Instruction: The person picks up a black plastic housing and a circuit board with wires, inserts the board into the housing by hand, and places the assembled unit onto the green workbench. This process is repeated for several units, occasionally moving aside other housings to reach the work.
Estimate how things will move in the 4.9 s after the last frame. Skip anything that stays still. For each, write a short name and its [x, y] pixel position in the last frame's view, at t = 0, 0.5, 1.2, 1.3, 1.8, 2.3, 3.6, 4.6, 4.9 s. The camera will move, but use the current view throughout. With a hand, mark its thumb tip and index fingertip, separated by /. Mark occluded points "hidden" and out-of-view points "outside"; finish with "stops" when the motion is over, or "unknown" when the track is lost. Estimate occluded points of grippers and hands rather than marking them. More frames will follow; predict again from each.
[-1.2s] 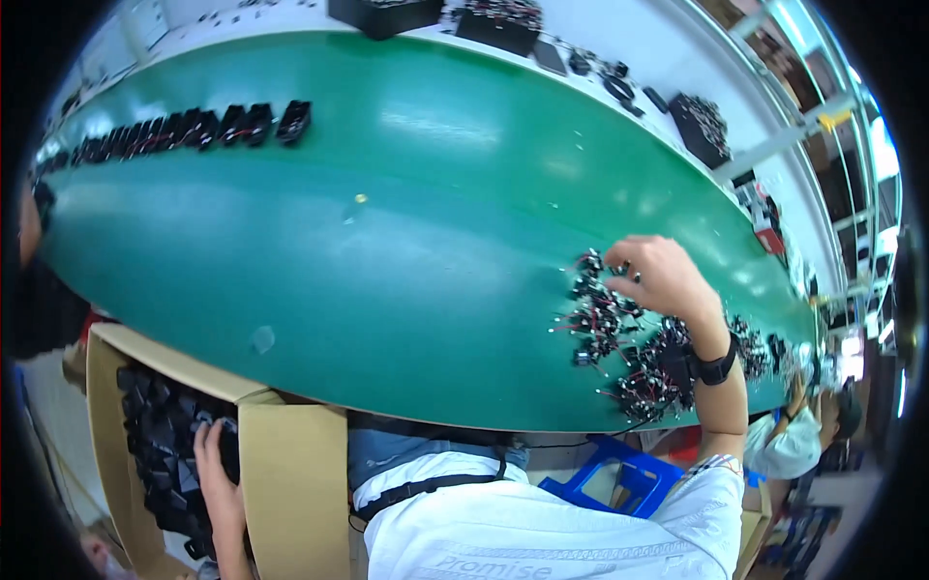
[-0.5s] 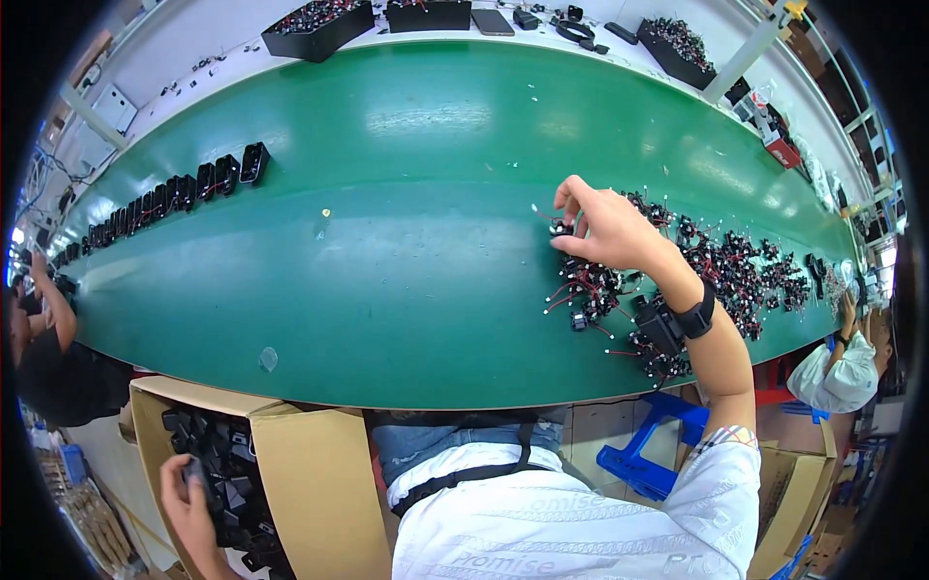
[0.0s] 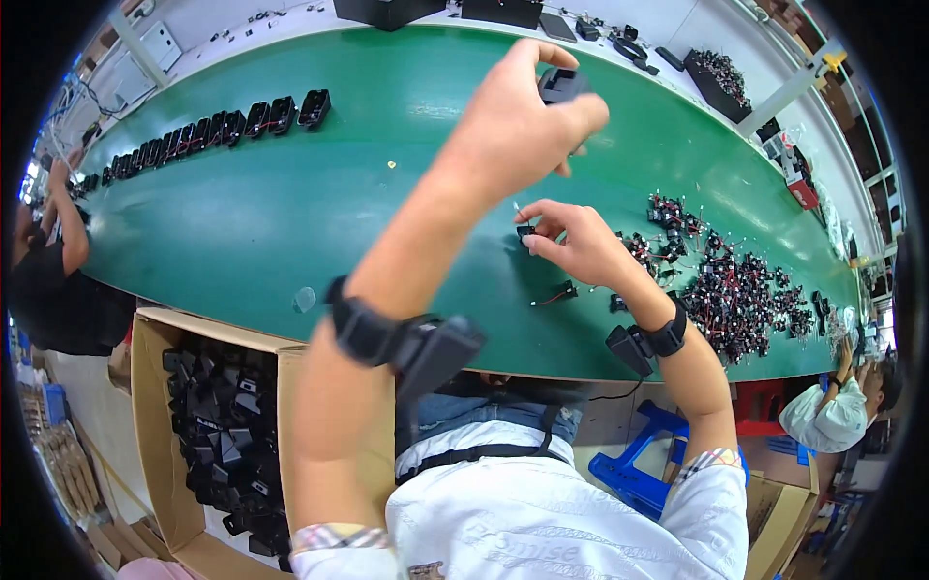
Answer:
black plastic housing: [560, 87] [463, 297] [489, 321] [491, 319] [500, 331] [505, 334] [498, 311] [495, 328] [502, 328]
small circuit board with red wires: [525, 232] [554, 253] [526, 327] [525, 331] [531, 341] [570, 323] [512, 334] [516, 353] [505, 346]
left hand: [574, 120]/[561, 80] [467, 288]/[478, 263] [512, 341]/[510, 317] [508, 340]/[507, 316] [508, 339]/[521, 322] [493, 280]/[531, 297] [464, 300]/[500, 274] [454, 304]/[502, 288] [468, 292]/[512, 293]
right hand: [534, 241]/[526, 224] [555, 276]/[556, 266] [577, 325]/[566, 299] [549, 336]/[540, 278] [534, 355]/[537, 338] [568, 313]/[578, 313] [506, 342]/[520, 330] [516, 356]/[528, 346] [515, 350]/[524, 338]

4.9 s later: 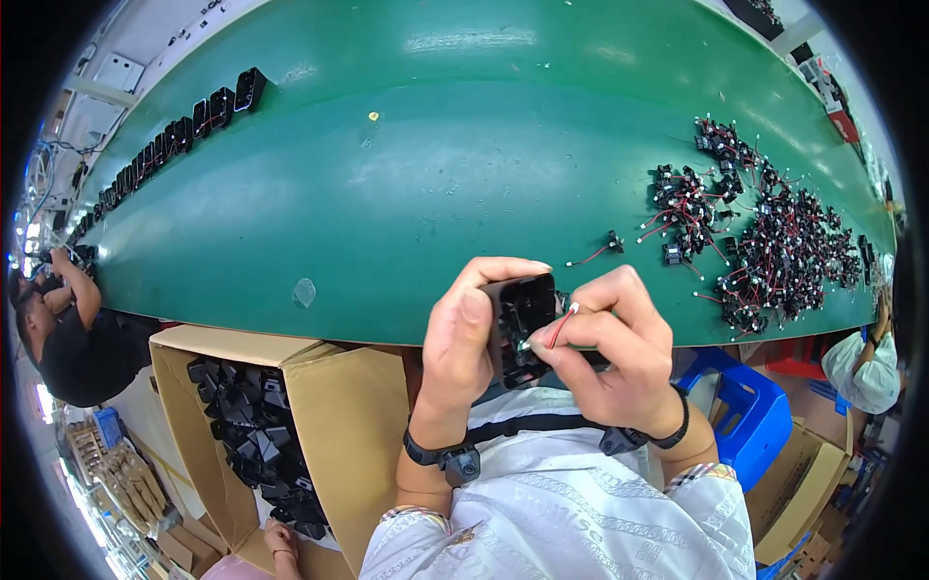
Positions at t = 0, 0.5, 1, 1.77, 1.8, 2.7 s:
black plastic housing: [521, 328] [527, 318] [516, 312] [518, 317] [517, 315] [554, 285]
left hand: [464, 294]/[532, 268] [482, 275]/[533, 267] [476, 267]/[524, 266] [483, 296]/[527, 266] [483, 295]/[526, 266] [506, 290]/[535, 252]
right hand: [542, 347]/[551, 338] [552, 346]/[548, 334] [550, 351]/[534, 328] [528, 343]/[548, 345] [528, 343]/[544, 342] [558, 305]/[546, 225]

